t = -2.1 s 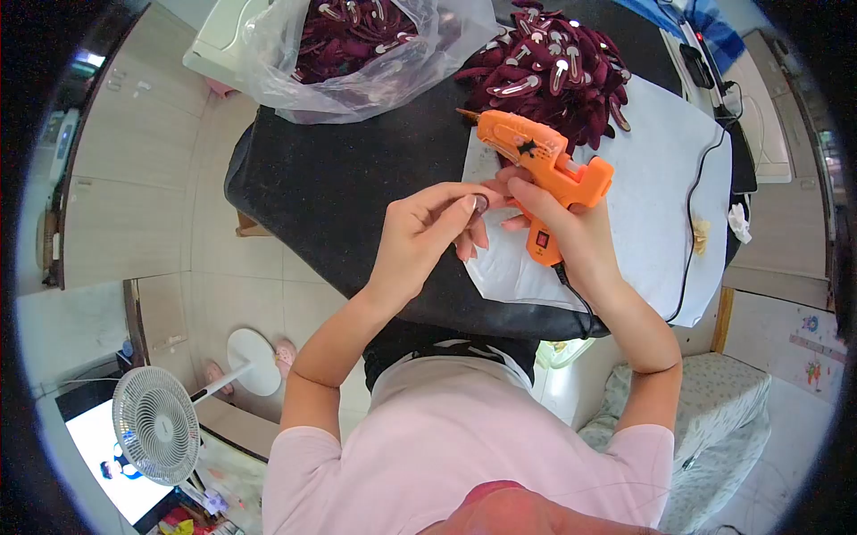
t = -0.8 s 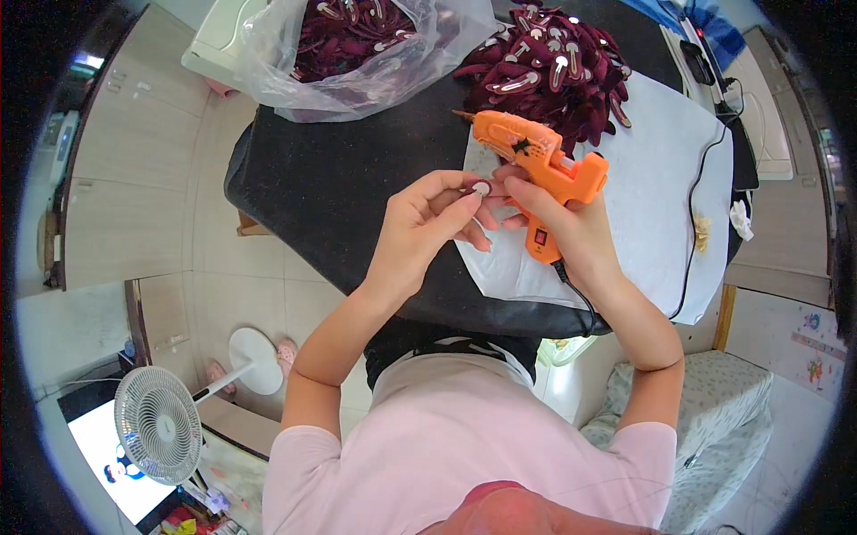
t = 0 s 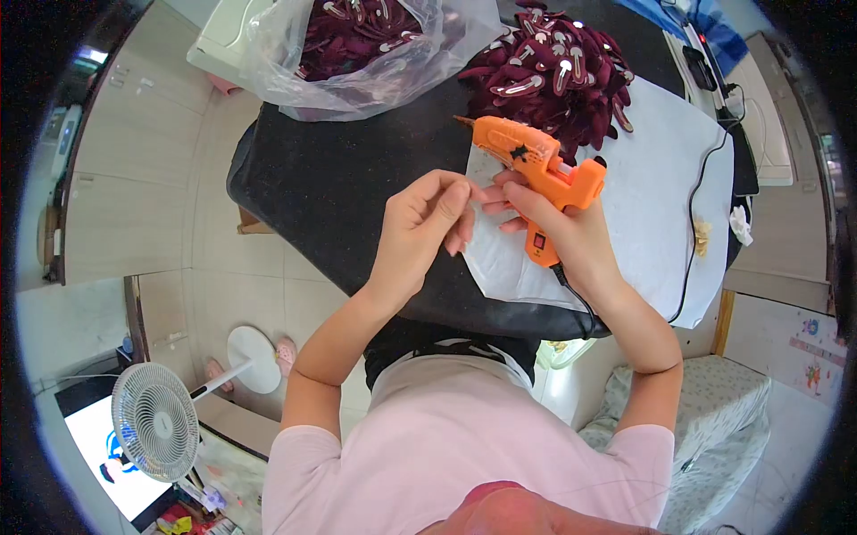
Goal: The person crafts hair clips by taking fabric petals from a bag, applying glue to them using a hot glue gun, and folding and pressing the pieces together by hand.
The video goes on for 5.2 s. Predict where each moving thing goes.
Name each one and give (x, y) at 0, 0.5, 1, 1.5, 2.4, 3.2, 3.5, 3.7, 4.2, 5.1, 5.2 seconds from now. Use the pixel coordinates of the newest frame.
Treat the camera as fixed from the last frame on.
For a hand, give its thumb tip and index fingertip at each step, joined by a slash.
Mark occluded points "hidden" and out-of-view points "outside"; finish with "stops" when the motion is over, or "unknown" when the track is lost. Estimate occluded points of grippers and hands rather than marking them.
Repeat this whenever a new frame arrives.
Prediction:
orange hot glue gun: (534, 159) (553, 145) (711, 149) (625, 142) (618, 134) (626, 135) (623, 133) (633, 142) (652, 151) (677, 146) (679, 145)
maroon fabric snap hair clip: (466, 186) (460, 182) (552, 82) hidden hidden hidden hidden hidden hidden hidden hidden
left hand: (464, 189)/(482, 195) (451, 176)/(477, 165) (540, 95)/(551, 75) (222, 29)/(257, 19) (209, 284)/(179, 272) (461, 50)/(463, 46) (105, 105)/(123, 90) (76, 322)/(82, 299) (404, 98)/(415, 80) outside outside
right hand: (517, 190)/(506, 169) (543, 162)/(522, 153) (700, 143)/(674, 119) (610, 165)/(577, 156) (605, 152)/(579, 156) (610, 153)/(583, 139) (610, 153)/(581, 141) (612, 163)/(581, 153) (648, 166)/(598, 176) (677, 166)/(628, 165) (678, 163)/(629, 162)

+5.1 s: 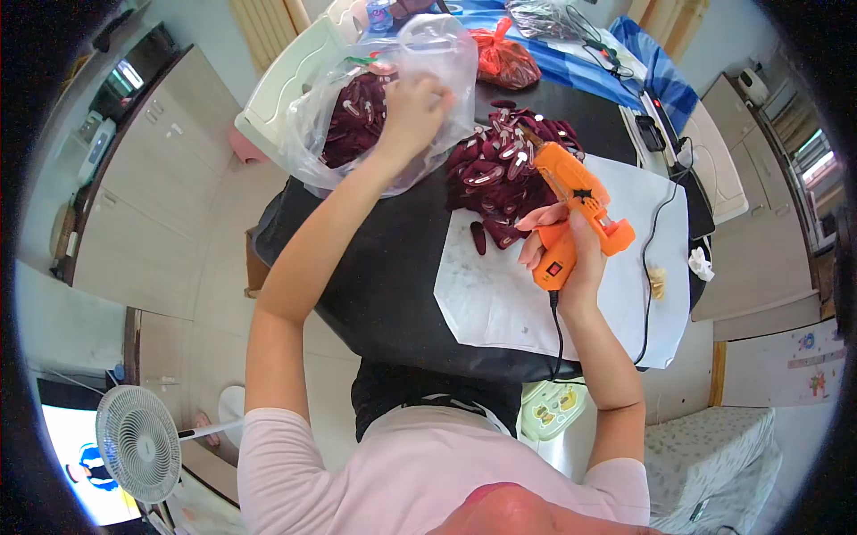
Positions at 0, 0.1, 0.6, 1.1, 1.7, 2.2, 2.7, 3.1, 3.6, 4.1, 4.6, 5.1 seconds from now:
orange hot glue gun: (581, 198) (583, 197) (616, 196) (625, 184) (604, 185) (605, 187) (601, 184) (596, 183) (657, 193) (474, 247) (500, 224) (508, 216)
left hand: (452, 98)/(441, 93) (446, 75)/(439, 77) (182, 236)/(199, 246) (287, 317)/(293, 330) (287, 340)/(410, 409) (323, 345)/(418, 356) (486, 229)/(480, 220) (489, 228)/(489, 221) (214, 280)/(202, 265) (239, 236)/(232, 207) (370, 116)/(367, 100) (384, 114)/(378, 120)
right hand: (580, 212)/(549, 220) (581, 209)/(550, 218) (618, 209)/(578, 211) (627, 194)/(591, 192) (609, 194)/(578, 191) (606, 197)/(574, 198) (601, 195)/(571, 194) (595, 192)/(568, 187) (670, 211)/(631, 198) (463, 291)/(456, 272) (481, 265)/(482, 253) (491, 258)/(490, 250)

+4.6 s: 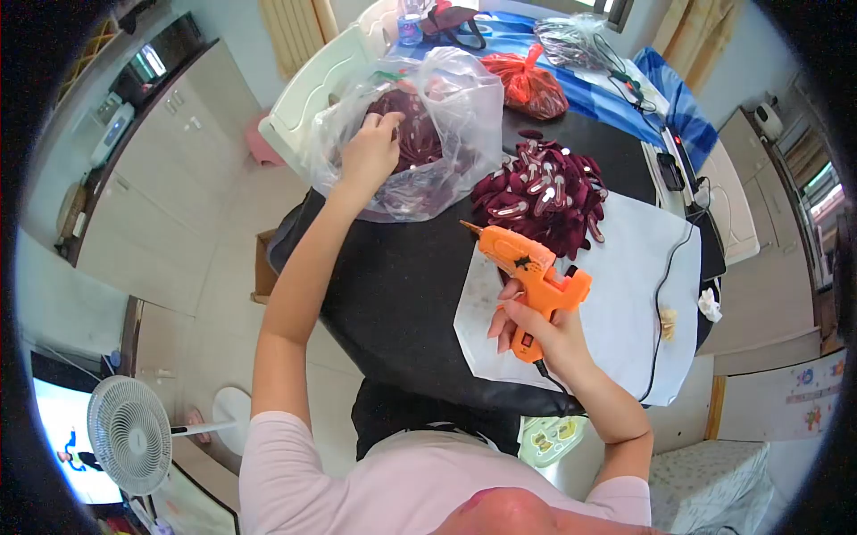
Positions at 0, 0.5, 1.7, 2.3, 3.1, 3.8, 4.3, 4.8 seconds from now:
orange hot glue gun: (532, 266) (541, 260) (529, 293) (521, 306) stops
left hand: (400, 136)/(398, 119) (416, 137)/(409, 141) (442, 289)/(442, 276) (442, 295)/(444, 288) stops
right hand: (511, 306)/(511, 293) (521, 300)/(519, 292) (517, 326)/(509, 305) (517, 335)/(503, 314) (517, 335)/(505, 323) (518, 332)/(506, 320) (519, 331)/(510, 328) (519, 332)/(510, 328)

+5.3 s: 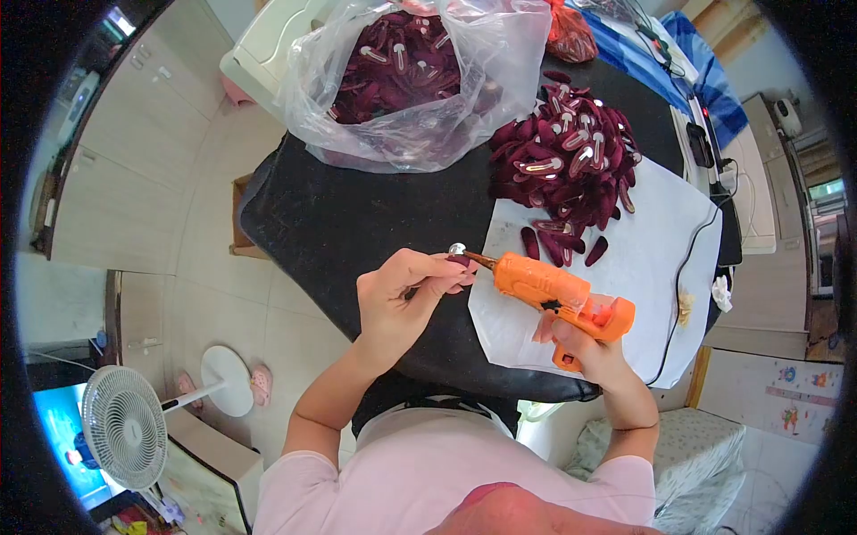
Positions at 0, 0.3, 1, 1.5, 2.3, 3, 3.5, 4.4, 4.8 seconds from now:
orange hot glue gun: (556, 292) (557, 291) (557, 291) (564, 291) (733, 314) (665, 252) (652, 247) (641, 245) (639, 246)
maroon fabric snap hair clip: (461, 262) (460, 261) (458, 261) (460, 261) (457, 260) (426, 265) (419, 278) (370, 264) (350, 278)
right hand: (554, 329)/(540, 320) (555, 328)/(541, 316) (555, 328)/(539, 306) (558, 329)/(541, 315) (708, 284)/(704, 278) (652, 262)/(630, 261) (638, 263)/(619, 259) (627, 263)/(608, 259) (627, 265)/(608, 260)

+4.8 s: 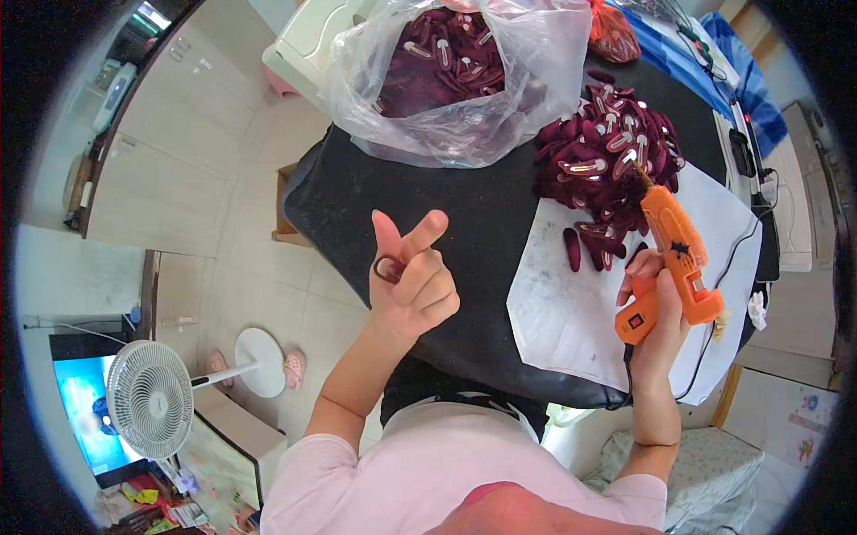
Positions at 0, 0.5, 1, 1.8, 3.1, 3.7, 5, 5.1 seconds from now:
orange hot glue gun: (678, 254) (676, 252) (680, 259) (689, 268) (646, 278) (629, 291) (604, 296) (604, 296)
maroon fabric snap hair clip: (390, 269) (446, 248) hidden hidden hidden hidden hidden hidden
left hand: (371, 213)/(448, 203) (424, 224)/(451, 248) (489, 226)/(515, 217) (454, 46)/(425, 38) (518, 245)/(514, 204) (512, 245)/(509, 218) (515, 258)/(515, 257) (516, 260)/(515, 257)
right hand: (664, 273)/(647, 267) (662, 270)/(646, 265) (667, 278)/(650, 270) (673, 288)/(656, 280) (647, 316)/(610, 302) (626, 331)/(596, 304) (591, 333)/(584, 315) (591, 334)/(585, 318)

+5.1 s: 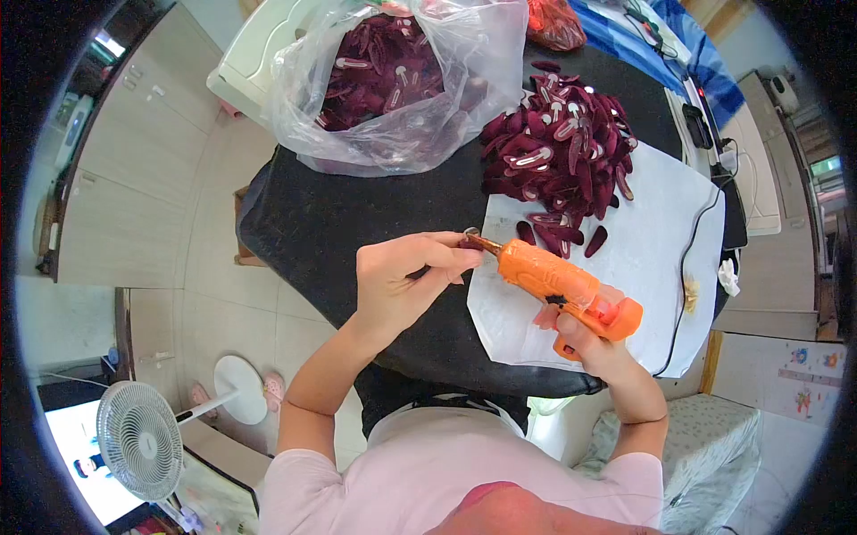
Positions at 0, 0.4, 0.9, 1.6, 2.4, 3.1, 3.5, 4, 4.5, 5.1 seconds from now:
orange hot glue gun: (562, 285) (563, 283) (565, 281) (567, 281) (565, 281) (567, 280) (564, 279) (567, 279) (562, 285) (583, 263)
right hand: (553, 325)/(546, 309) (555, 320)/(547, 311) (559, 318)/(548, 307) (561, 317)/(551, 314) (559, 319)/(545, 299) (558, 319)/(544, 290) (557, 319)/(545, 305) (560, 319)/(543, 290) (555, 325)/(543, 293) (601, 290)/(562, 299)

